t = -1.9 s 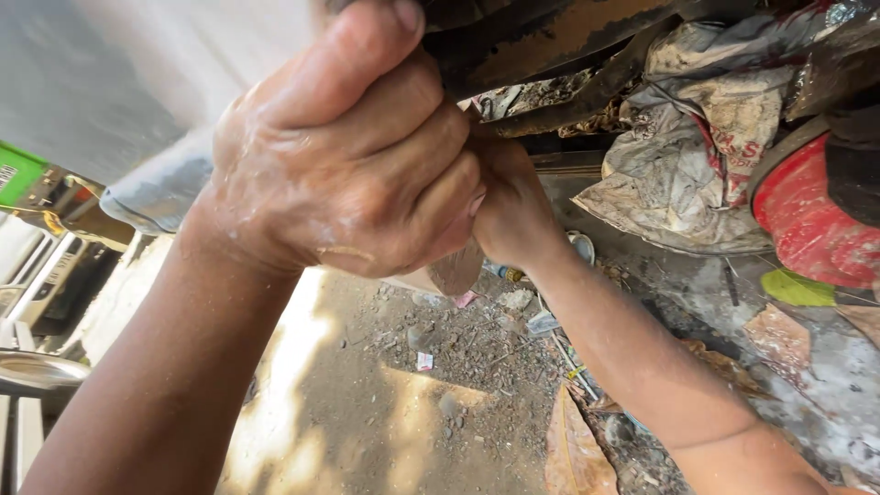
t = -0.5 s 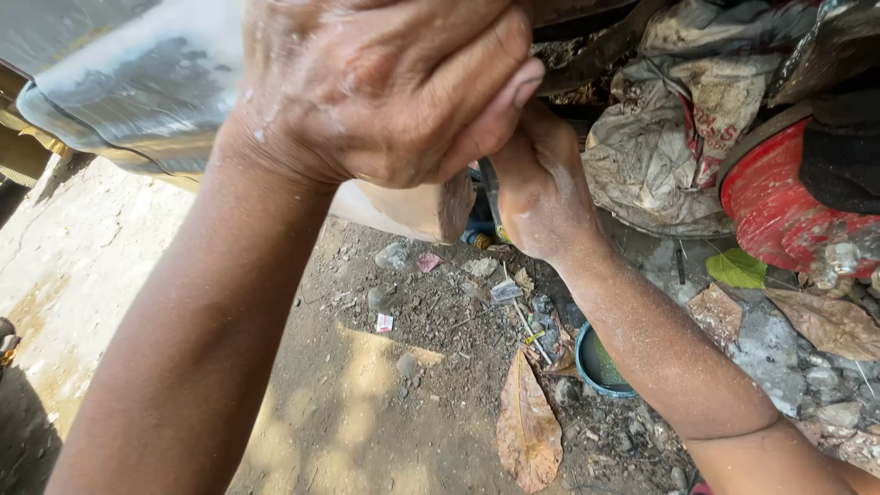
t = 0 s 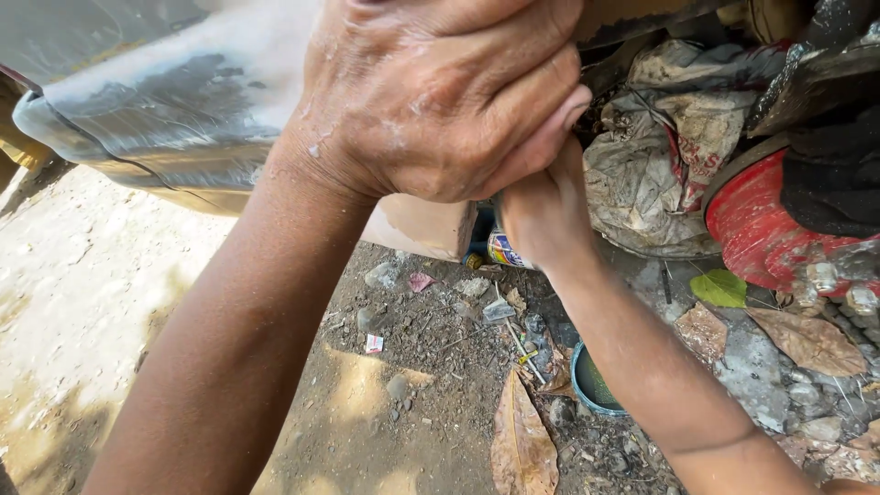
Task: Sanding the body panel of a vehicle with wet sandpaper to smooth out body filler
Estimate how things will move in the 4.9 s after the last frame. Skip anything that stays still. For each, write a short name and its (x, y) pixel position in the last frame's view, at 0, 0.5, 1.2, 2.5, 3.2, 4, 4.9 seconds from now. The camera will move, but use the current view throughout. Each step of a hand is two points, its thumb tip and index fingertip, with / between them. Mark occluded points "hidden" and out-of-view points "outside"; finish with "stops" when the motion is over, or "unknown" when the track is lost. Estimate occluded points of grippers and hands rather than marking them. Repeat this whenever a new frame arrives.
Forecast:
left hand: (582, 61)/(553, 55) (594, 44)/(565, 28) (585, 66)/(562, 55) (606, 92)/(576, 18) (603, 73)/(574, 49) (602, 67)/(579, 72) (617, 61)/(597, 55)
right hand: (468, 147)/(462, 176) (470, 124)/(462, 151) (510, 130)/(495, 147) (532, 125)/(511, 142) (527, 112)/(519, 166) (522, 185)/(509, 149) (535, 160)/(520, 132)

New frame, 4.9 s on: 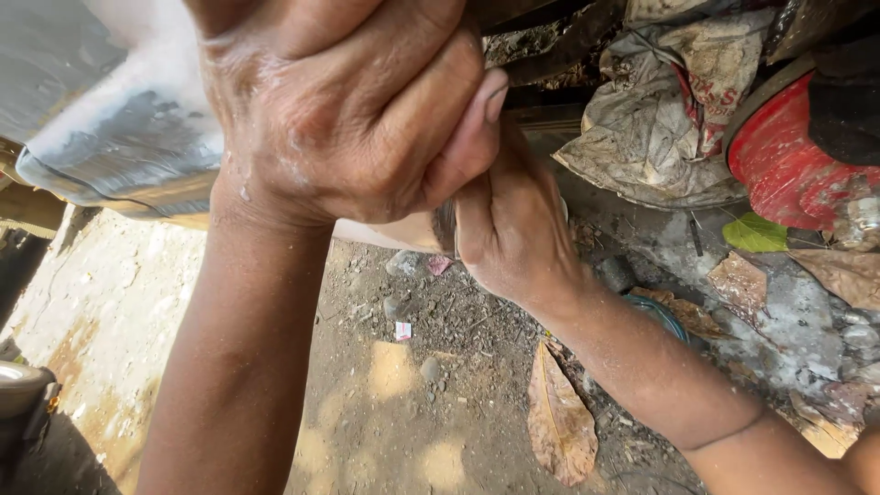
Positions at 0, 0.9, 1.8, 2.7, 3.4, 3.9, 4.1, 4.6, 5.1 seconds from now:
dark sandpaper sheet with yellow backing: (448, 223) (468, 150) (537, 179) (494, 147) (561, 155) (599, 126) (592, 126) (615, 103) (633, 94)
left hand: (487, 57)/(473, 51) (497, 103)/(477, 55) (489, 96)/(462, 65) (495, 110)/(454, 79) (437, 187)/(426, 177) (455, 266)/(458, 202) (416, 230)/(385, 141) (457, 280)/(461, 212) (610, 353)/(585, 359)
right hand: (457, 166)/(442, 137) (472, 190)/(467, 123) (578, 168)/(524, 171) (507, 144)/(477, 145) (591, 148)/(550, 118) (633, 121)/(586, 80) (621, 125)/(578, 102) (648, 104)/(609, 68) (670, 92)/(624, 61)

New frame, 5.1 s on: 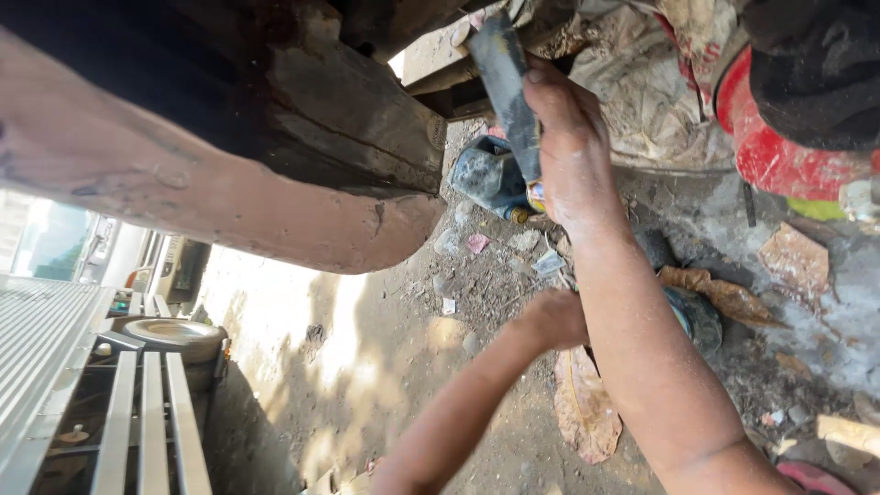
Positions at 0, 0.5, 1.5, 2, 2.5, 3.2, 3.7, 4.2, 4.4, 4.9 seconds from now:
dark sandpaper sheet with yellow backing: (506, 94) (507, 113) (464, 162) (401, 187) (163, 188) (158, 196) (153, 164) (245, 115) (316, 143) (595, 279)
left hand: (596, 324)/(567, 331) (589, 313)/(593, 311) (563, 315)/(562, 308) (540, 340)/(542, 331) (322, 279)/(232, 265) (315, 291)/(232, 268) (158, 235)/(74, 205) (140, 234)/(60, 197) (155, 239)/(87, 200) (379, 285)/(372, 274)
right hand: (532, 90)/(499, 59) (535, 99)/(507, 90) (474, 142)/(456, 142) (410, 177)/(387, 133) (140, 169)/(101, 96) (167, 206)/(108, 135) (142, 156)/(91, 77) (245, 80)/(234, 99) (324, 121)/(295, 139) (596, 281)/(611, 284)

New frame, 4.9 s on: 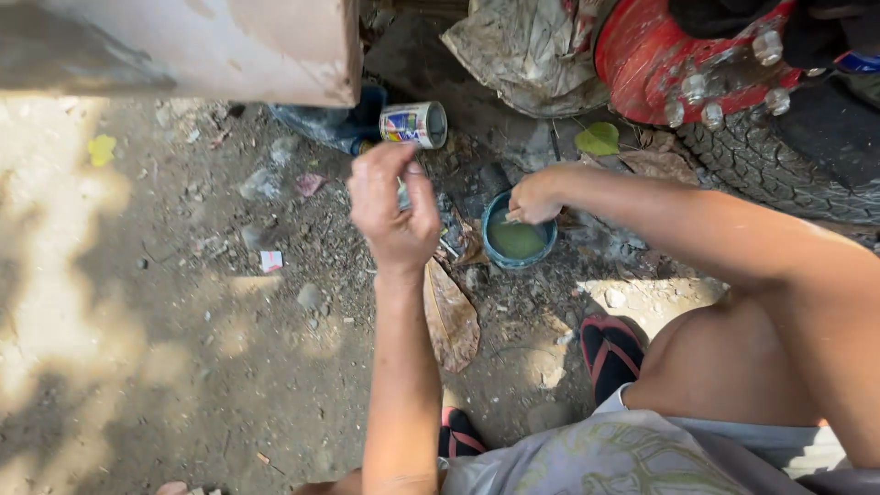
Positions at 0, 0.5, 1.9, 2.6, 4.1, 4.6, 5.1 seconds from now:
dark sandpaper sheet with yellow backing: (514, 216) hidden (474, 202) (473, 207) (453, 188) (440, 184) (385, 175)
small worn grey sandpaper piece: hidden hidden hidden outside hidden (531, 145) (463, 173)
left hand: (407, 164)/(418, 140) (440, 170)/(445, 155) (469, 198)/(467, 196) (470, 194)/(468, 197) (449, 200)/(445, 189) (430, 199)/(431, 191) (375, 181)/(375, 177)
right hand: (521, 216)/(524, 222) (504, 200)/(488, 198) (508, 183)/(501, 170) (686, 140)/(710, 143) unknown

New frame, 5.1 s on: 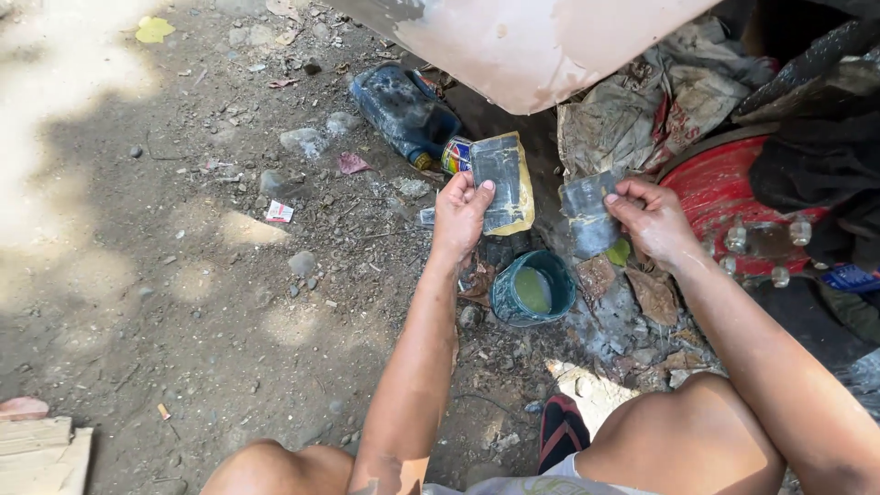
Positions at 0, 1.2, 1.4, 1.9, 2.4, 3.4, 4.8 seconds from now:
dark sandpaper sheet with yellow backing: (502, 183) (542, 214) (549, 200) (526, 191) (510, 191) (506, 204) (544, 254)
small worn grey sandpaper piece: (593, 212) (591, 245) (587, 242) (575, 237) (583, 212) (577, 208) (581, 217)
left hand: (491, 183)/(491, 179) (505, 182)/(524, 188) (520, 193)/(528, 188) (519, 192)/(522, 183) (500, 191)/(499, 186) (500, 195)/(496, 179) (560, 227)/(556, 225)
right hand: (608, 200)/(608, 197) (579, 216)/(571, 205) (571, 213)/(572, 219) (572, 225)/(566, 216) (591, 205)/(588, 192) (589, 200)/(592, 195) (604, 171)/(587, 191)

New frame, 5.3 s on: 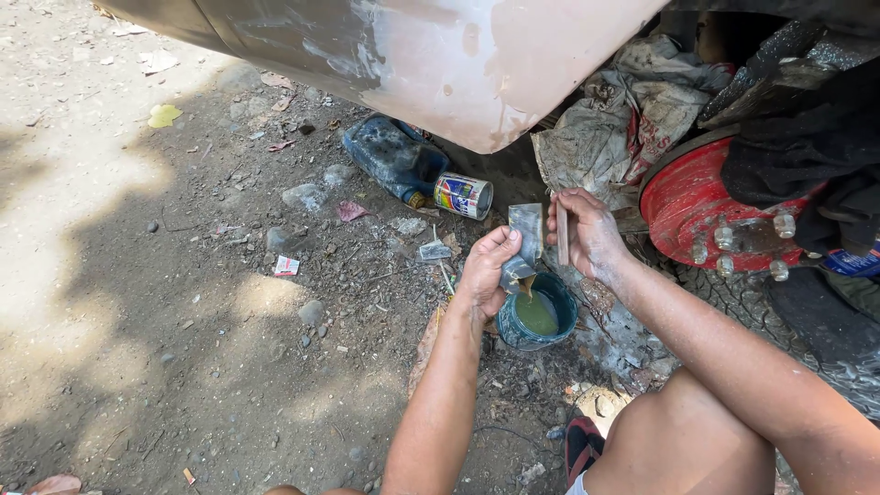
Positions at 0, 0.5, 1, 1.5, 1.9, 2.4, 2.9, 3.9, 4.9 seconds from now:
dark sandpaper sheet with yellow backing: (517, 272) (520, 270) (520, 266) (515, 257) (658, 263) outside outside hidden hidden
small worn grey sandpaper piece: (525, 228) (524, 227) (534, 222) (519, 247) (658, 249) outside outside (501, 215) (520, 218)
left hand: (517, 233)/(520, 240) (513, 226)/(515, 239) (507, 221)/(511, 239) (491, 227)/(494, 231) (506, 246)/(500, 236) (492, 247)/(494, 253) (497, 249)/(500, 243) (492, 215)/(494, 230) (513, 210)/(501, 206)
right hand: (562, 194)/(557, 195) (570, 189)/(552, 189) (532, 212)/(533, 211) (523, 261)/(532, 257) (667, 264)/(659, 253) outside outside (513, 217)/(513, 208) (537, 169)/(526, 182)

